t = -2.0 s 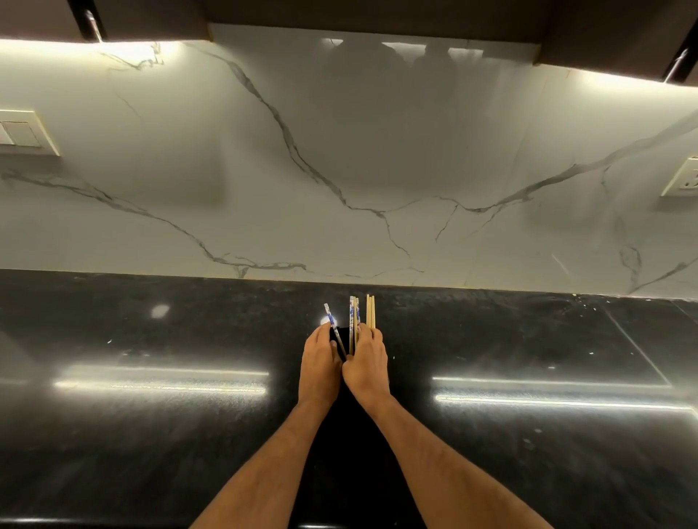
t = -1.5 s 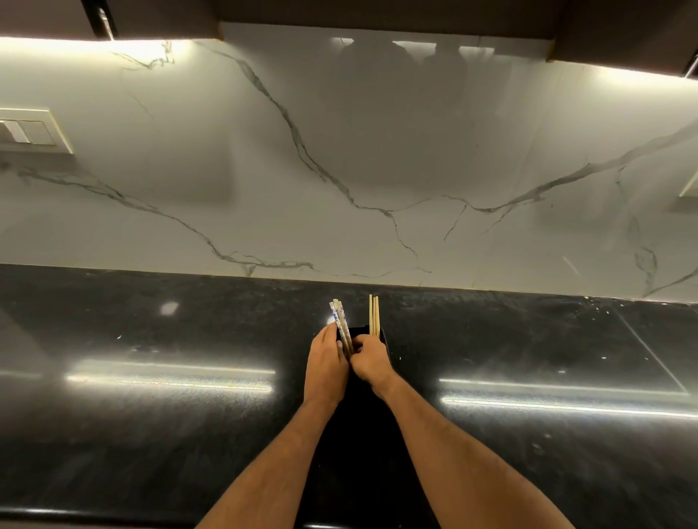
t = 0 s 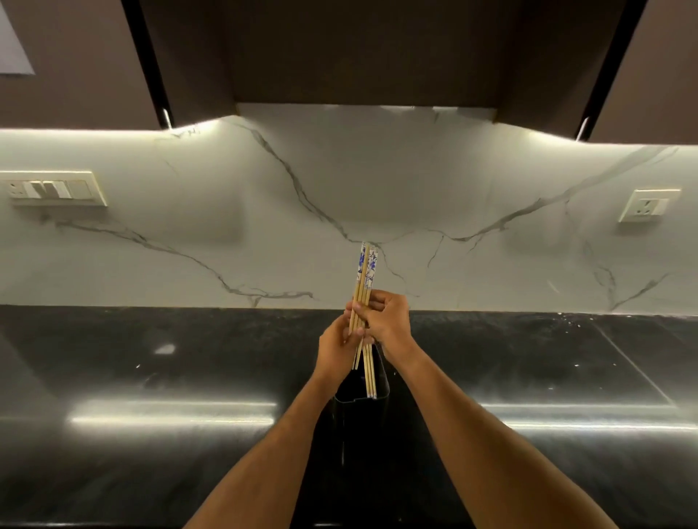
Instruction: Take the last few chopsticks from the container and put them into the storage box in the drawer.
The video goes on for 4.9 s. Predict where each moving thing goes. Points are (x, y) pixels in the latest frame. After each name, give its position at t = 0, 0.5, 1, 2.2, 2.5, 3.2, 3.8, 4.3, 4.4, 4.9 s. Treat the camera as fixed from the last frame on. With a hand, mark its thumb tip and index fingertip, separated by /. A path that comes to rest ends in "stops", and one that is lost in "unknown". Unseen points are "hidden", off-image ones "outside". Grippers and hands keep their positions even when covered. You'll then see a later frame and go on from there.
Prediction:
bunch of wooden chopsticks with blue-patterned ends: (361, 304) (360, 356) (341, 402) (336, 378) (335, 374) (335, 374) (370, 401) (377, 414) (379, 415) (385, 420)
left hand: (363, 325)/(363, 317) (360, 388)/(372, 389) (337, 437)/(353, 441) (338, 412)/(364, 402) (335, 414)/(360, 398) (343, 393)/(359, 400) (364, 435)/(380, 440) (373, 449)/(389, 455) (374, 450)/(389, 454) (380, 457)/(394, 460)
right hand: (356, 306)/(355, 300) (366, 320)/(366, 319) (343, 356)/(344, 351) (337, 413)/(337, 385) (350, 429)/(331, 396) (370, 423)/(348, 397) (376, 354)/(395, 289) (386, 366)/(396, 313) (391, 366)/(400, 316) (393, 373)/(409, 316)

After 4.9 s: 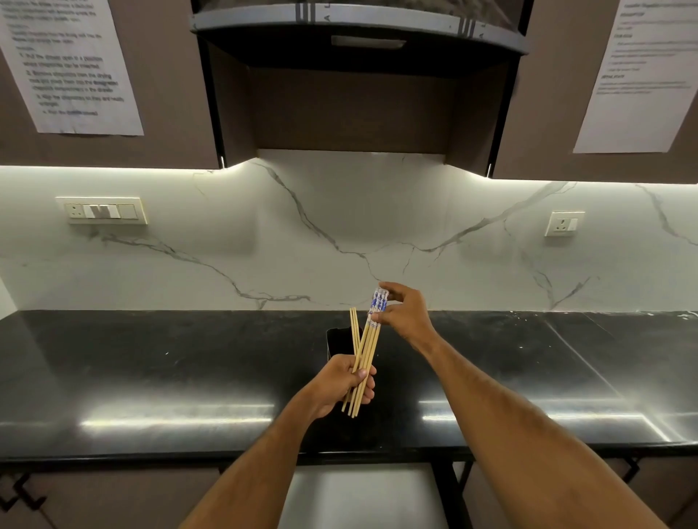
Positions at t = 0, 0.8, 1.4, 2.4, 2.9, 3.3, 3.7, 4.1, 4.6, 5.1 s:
bunch of wooden chopsticks with blue-patterned ends: (366, 350) (367, 355) (364, 373) (354, 464) outside outside outside outside stops
left hand: (364, 372)/(373, 375) (363, 373)/(373, 371) (363, 388)/(372, 390) (332, 473)/(338, 467) outside outside outside outside outside outside
right hand: (371, 319)/(382, 286) (375, 319)/(381, 295) (375, 335)/(380, 312) (375, 463)/(369, 462) outside outside outside outside outside outside

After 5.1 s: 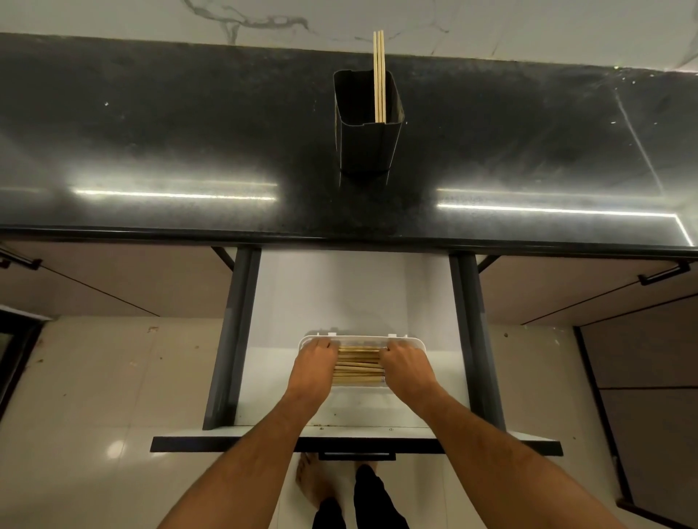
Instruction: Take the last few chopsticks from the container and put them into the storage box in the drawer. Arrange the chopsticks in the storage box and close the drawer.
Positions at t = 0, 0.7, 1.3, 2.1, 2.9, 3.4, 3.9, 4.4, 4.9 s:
small bunch of wooden chopsticks with blue-patterned ends: (381, 97) (381, 97) (381, 97) (381, 97) (377, 93) (388, 13) outside outside (375, 57)
left hand: (323, 357)/(331, 348) (340, 360)/(340, 343) (338, 233)/(322, 192) (380, 26)/outside (376, 50)/(375, 43) outside outside outside (354, 81)/(345, 106)
right hand: (380, 368)/(382, 353) (379, 362)/(380, 346) (379, 248)/(399, 208) (381, 42)/(404, 1) (376, 54)/(372, 47) outside outside (383, 44)/(381, 35) (412, 96)/(408, 88)

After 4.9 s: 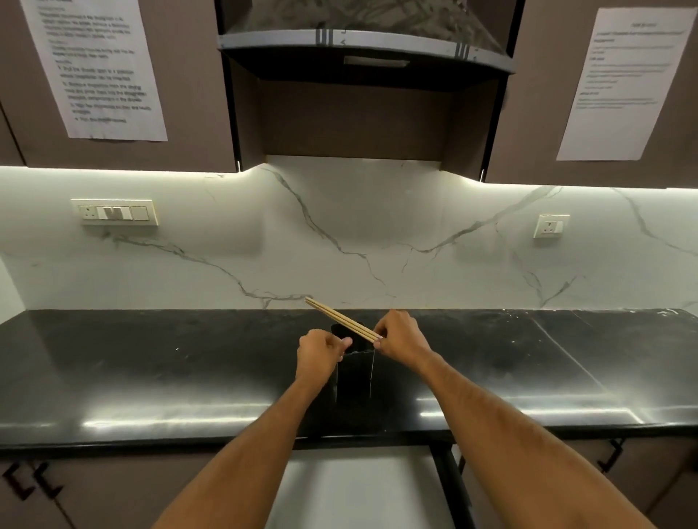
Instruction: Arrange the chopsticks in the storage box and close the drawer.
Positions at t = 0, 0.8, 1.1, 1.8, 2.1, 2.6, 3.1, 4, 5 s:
small bunch of wooden chopsticks with blue-patterned ends: (357, 328) (367, 453) (368, 527) outside outside outside hidden hidden hidden
left hand: (348, 338)/(345, 348) (337, 457)/(339, 457) (343, 528)/outside outside outside outside outside outside outside
right hand: (375, 343)/(372, 339) (388, 450)/(386, 452) (388, 526)/outside outside outside outside outside outside outside

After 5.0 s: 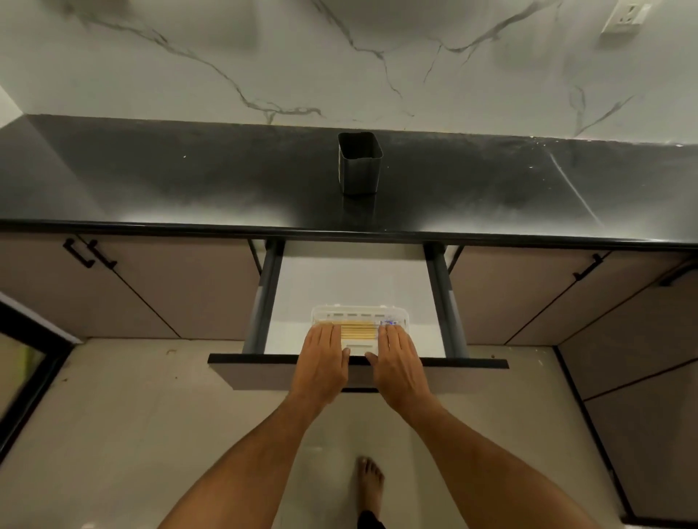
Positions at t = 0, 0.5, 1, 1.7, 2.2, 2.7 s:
kitchen drawer with white interior and black handle: (357, 307) (357, 307) (357, 299) (355, 260) stops
left hand: (347, 348)/(342, 330) (349, 414)/(344, 391) (344, 395)/(353, 370) (346, 295)/(351, 287) (347, 270)/(353, 260) (352, 270)/(352, 267)
right hand: (370, 357)/(384, 332) (365, 407)/(365, 382) (370, 391)/(360, 381) (363, 292)/(358, 289) (363, 268)/(358, 264) (360, 269)/(355, 259)

